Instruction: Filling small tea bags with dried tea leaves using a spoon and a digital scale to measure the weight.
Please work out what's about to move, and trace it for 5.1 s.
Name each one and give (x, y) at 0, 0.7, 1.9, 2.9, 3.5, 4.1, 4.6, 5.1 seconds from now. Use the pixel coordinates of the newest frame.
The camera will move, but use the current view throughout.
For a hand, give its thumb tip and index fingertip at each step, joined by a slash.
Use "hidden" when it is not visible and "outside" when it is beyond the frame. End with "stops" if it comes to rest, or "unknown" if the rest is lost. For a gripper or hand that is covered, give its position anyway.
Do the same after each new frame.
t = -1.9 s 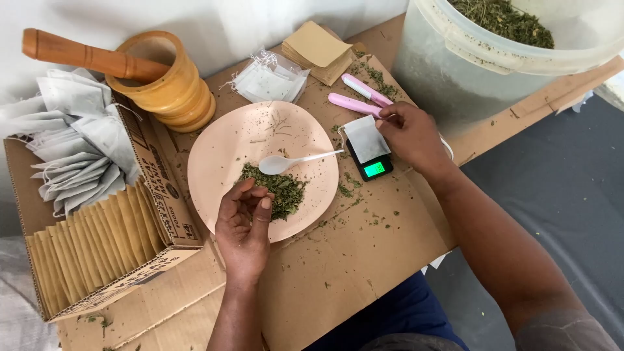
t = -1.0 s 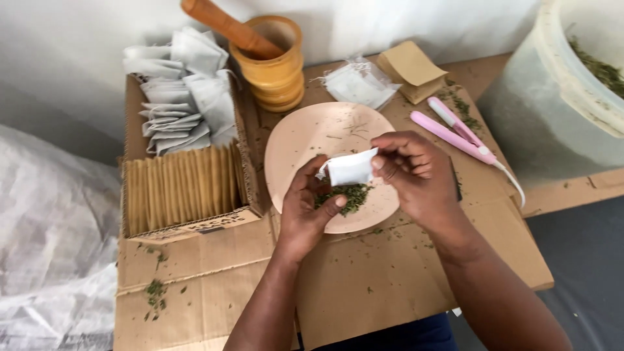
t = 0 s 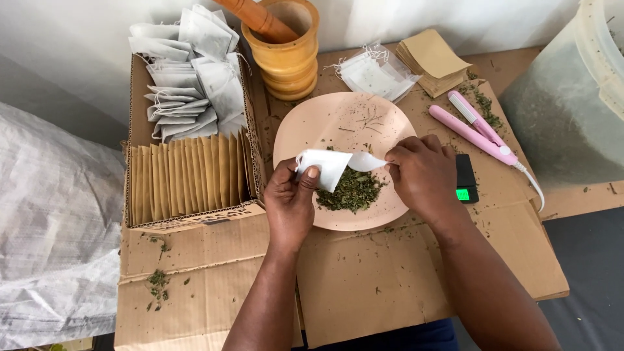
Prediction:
white drawstring tea bag: (325, 169) (339, 173) (350, 167) (352, 166) (352, 165) (352, 166) (351, 168) (345, 164)
white plastic spoon: (384, 162) (397, 142) (383, 155) (387, 157) (384, 157) (383, 163) (384, 163) (396, 153)
left hand: (312, 169)/(311, 164) (322, 175)/(322, 175) (338, 185)/(323, 151) (333, 182)/(330, 161) (334, 180)/(330, 160) (336, 183)/(330, 160) (332, 183)/(326, 160) (328, 180)/(320, 156)
right hand: (393, 166)/(389, 162) (407, 138)/(404, 134) (394, 143)/(383, 147) (395, 154)/(387, 145) (388, 159)/(382, 150) (387, 162)/(377, 157) (389, 163)/(379, 156) (401, 154)/(393, 146)

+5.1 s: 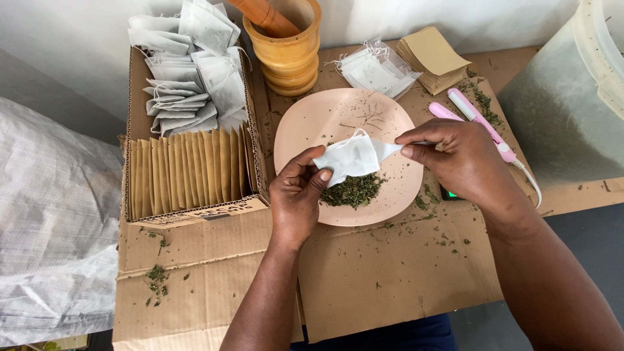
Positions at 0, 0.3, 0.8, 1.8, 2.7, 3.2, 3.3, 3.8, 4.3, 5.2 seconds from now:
white drawstring tea bag: (347, 159) (332, 149) (328, 147) (348, 165) (348, 174) (347, 176) (346, 176) (349, 174) (350, 171) (341, 166)
white plastic spoon: (399, 147) (410, 139) (389, 158) (404, 165) stops
left hand: (329, 174)/(321, 151) (320, 168)/(302, 143) (323, 170)/(298, 137) (353, 185)/(334, 150) (319, 165)/(325, 152) (341, 173)/(335, 159) (343, 174)/(334, 159) (346, 179)/(333, 158) (349, 184)/(336, 160) (330, 171)/(326, 167)
right hand: (403, 149)/(396, 140) (417, 142)/(411, 134) (396, 163)/(390, 155) (364, 167)/(358, 166) (363, 171)/(357, 171) (362, 171)/(356, 173) (362, 171)/(357, 173) (363, 168)/(358, 170) (364, 163)/(359, 166) (448, 144)/(440, 138)

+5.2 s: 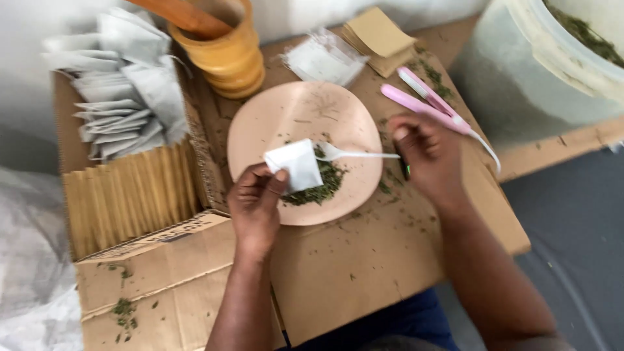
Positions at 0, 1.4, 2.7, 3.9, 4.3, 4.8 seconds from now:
white drawstring tea bag: (294, 166) (294, 168) (296, 168) (314, 174) (314, 173) (421, 134)
left hand: (283, 173)/(279, 169) (283, 172)/(278, 171) (284, 173)/(279, 170) (303, 177)/(301, 175) (304, 178)/(301, 174) (304, 180)/(300, 162)
right hand: (397, 127)/(389, 122) (435, 156)/(415, 147) (435, 161)/(434, 139) (346, 193)/(346, 166) (334, 189)/(336, 167) (432, 154)/(439, 134)

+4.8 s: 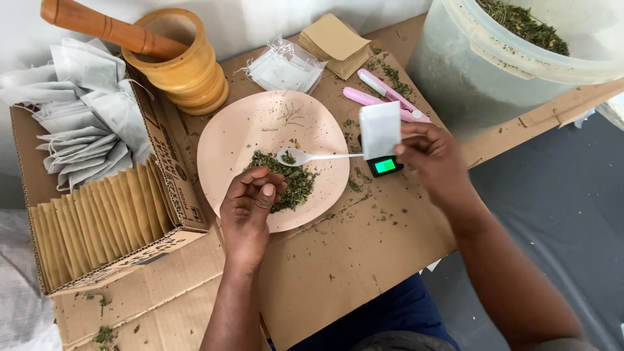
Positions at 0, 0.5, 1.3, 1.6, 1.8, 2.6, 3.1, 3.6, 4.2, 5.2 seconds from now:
right hand: (393, 148)/(398, 128) (397, 143)/(403, 127) (421, 134)/(421, 126) (423, 134)/(423, 125) (423, 133)/(423, 125) (424, 134)/(423, 126) (422, 134)/(423, 126) (419, 134)/(419, 125) (411, 133)/(412, 123) (397, 115)/(398, 103)

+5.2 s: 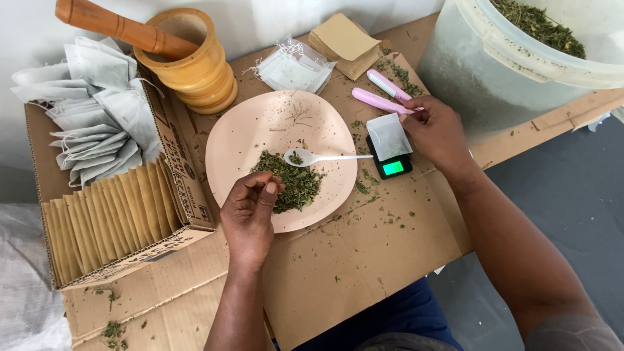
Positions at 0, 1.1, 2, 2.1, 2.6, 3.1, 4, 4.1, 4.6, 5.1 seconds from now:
white drawstring tea bag: (388, 137) (270, 167) (254, 180) (254, 180) (266, 185) (278, 190) (284, 191) stops
white plastic spoon: (324, 158) hidden (324, 154) (325, 153) (322, 145) (312, 148) (314, 152) stops
left hand: (272, 185)/(270, 175) (266, 187)/(248, 163) (240, 178)/(247, 176) (241, 178)/(246, 174) (251, 181)/(255, 175) (261, 184)/(265, 181) (267, 185)/(275, 188) stops
right hand: (405, 115)/(406, 104) (282, 155)/(284, 137) (330, 157)/(325, 151) (330, 157)/(327, 150) (322, 147)/(318, 141) (312, 147)/(305, 144) stops

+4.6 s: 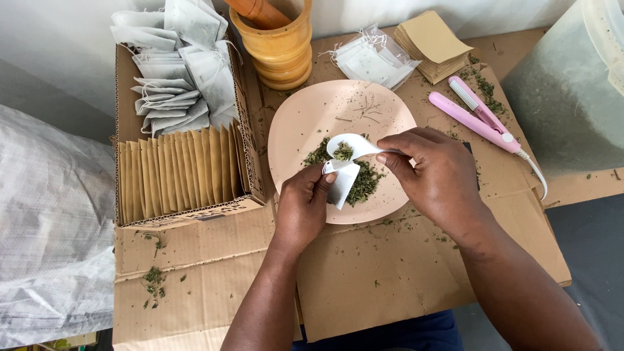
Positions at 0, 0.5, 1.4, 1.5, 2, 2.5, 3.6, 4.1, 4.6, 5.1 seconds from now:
white drawstring tea bag: (342, 182) (342, 182) (332, 163) (338, 164) (344, 172) (345, 175) (330, 169) stops
left hand: (328, 172)/(333, 175) (328, 174)/(333, 176) (326, 169)/(331, 150) (327, 173)/(333, 152) (350, 179)/(344, 159) (328, 174)/(330, 166) (313, 164)/(314, 158) stops
right hand: (386, 145)/(379, 143) (387, 148)/(380, 144) (368, 162)/(362, 144) (357, 169)/(350, 151) (360, 163)/(357, 158) (360, 162)/(358, 155) (483, 167)/(459, 156) (481, 167)/(459, 158) (483, 164)/(460, 157) (486, 166)/(485, 152)

